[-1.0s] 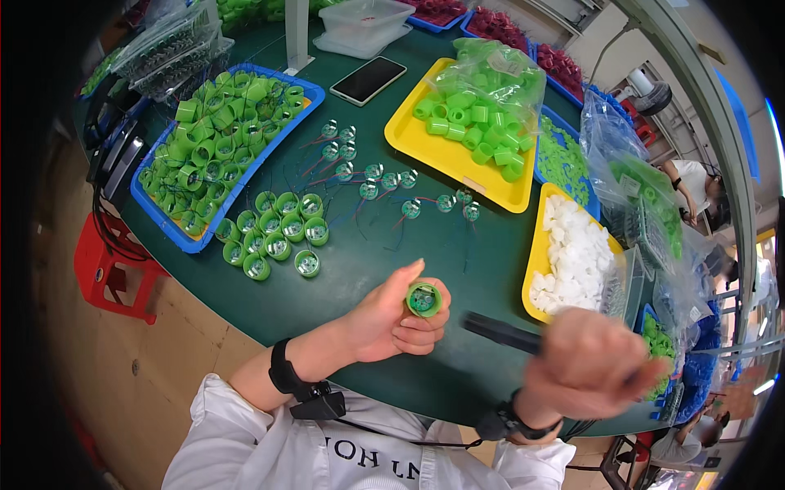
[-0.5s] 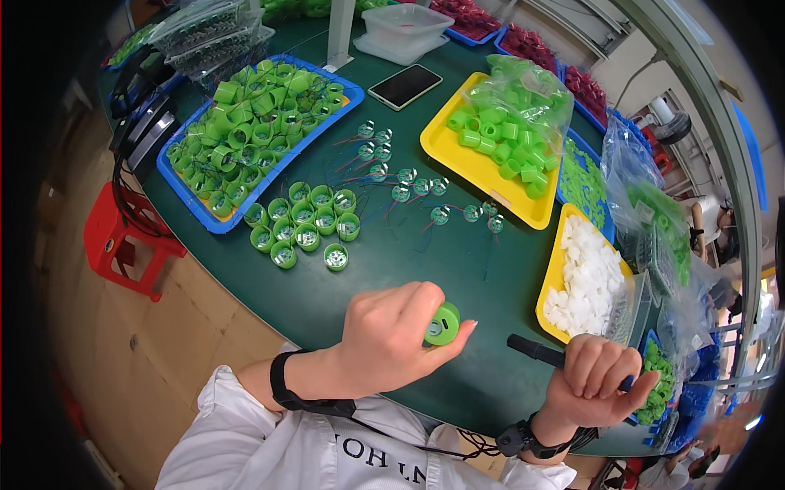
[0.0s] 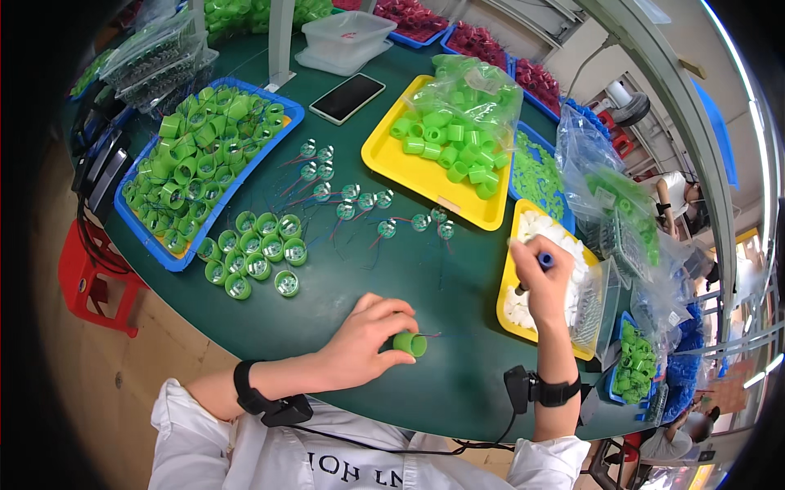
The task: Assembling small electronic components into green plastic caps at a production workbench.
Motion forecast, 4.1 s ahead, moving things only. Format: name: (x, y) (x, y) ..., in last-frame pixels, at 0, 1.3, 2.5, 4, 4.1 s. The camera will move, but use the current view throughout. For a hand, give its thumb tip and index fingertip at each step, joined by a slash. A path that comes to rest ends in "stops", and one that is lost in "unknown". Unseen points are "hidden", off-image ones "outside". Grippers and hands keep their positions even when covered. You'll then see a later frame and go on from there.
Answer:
black pen-shaped pressing tool: (534, 273) (506, 272) (493, 347) (487, 369) (487, 370)
green cap with circuit board: (411, 344) (479, 347) stops
green plastic cap: hidden hidden (425, 323) (447, 393) (446, 394)
round wired circuit board: (445, 229) hidden (450, 318) hidden hidden
left hand: (407, 354)/(411, 325) (409, 150)/(410, 134) (417, 302)/(436, 310) (465, 405)/(466, 374) (464, 406)/(465, 374)
right hand: (508, 246)/(521, 271) (451, 268)/(457, 256) (461, 332)/(468, 319) (479, 388)/(458, 377) (478, 389)/(457, 378)

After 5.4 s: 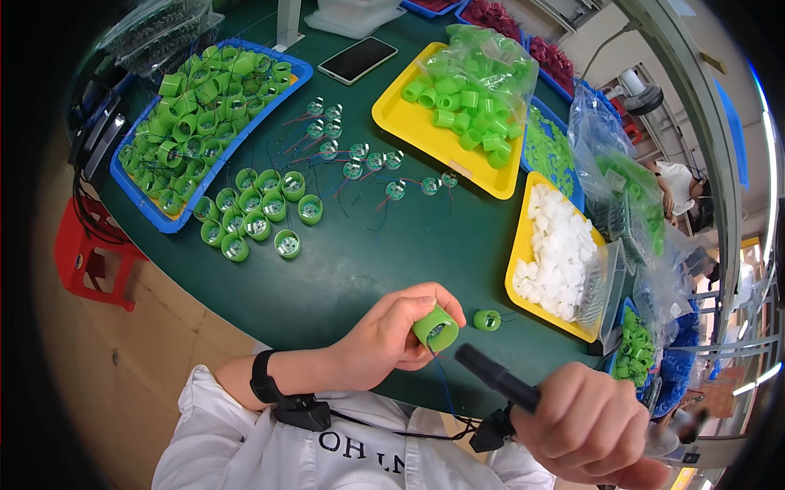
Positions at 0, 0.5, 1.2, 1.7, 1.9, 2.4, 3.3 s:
black pen-shaped pressing tool: (534, 399) (476, 340) (562, 335) (579, 224) (545, 203) (491, 272) (465, 206)
green plastic cap: (435, 328) (434, 322) (453, 322) (462, 300) (466, 296) stops
green plastic cap: (498, 158) (498, 158) (498, 158) (498, 158) (500, 160) (450, 223) (362, 243)
round wired circuit board: (435, 332) (440, 331) (448, 330) (463, 304) (467, 297) hidden hidden
round wired circuit board: (449, 180) (449, 180) (449, 180) (449, 180) (449, 180) (449, 180) (421, 196)
left hand: (433, 299)/(452, 329) (424, 296)/(439, 326) (466, 330)/(448, 309) (458, 318)/(464, 291) (454, 309)/(469, 280) (421, 237)/(433, 214) (336, 246)/(382, 209)
right hand: (661, 477)/(586, 463) (573, 374)/(522, 383) (661, 342)/(611, 366) (566, 191)/(566, 210) (503, 166)/(510, 166) (459, 253)/(461, 236) (431, 202)/(437, 196)

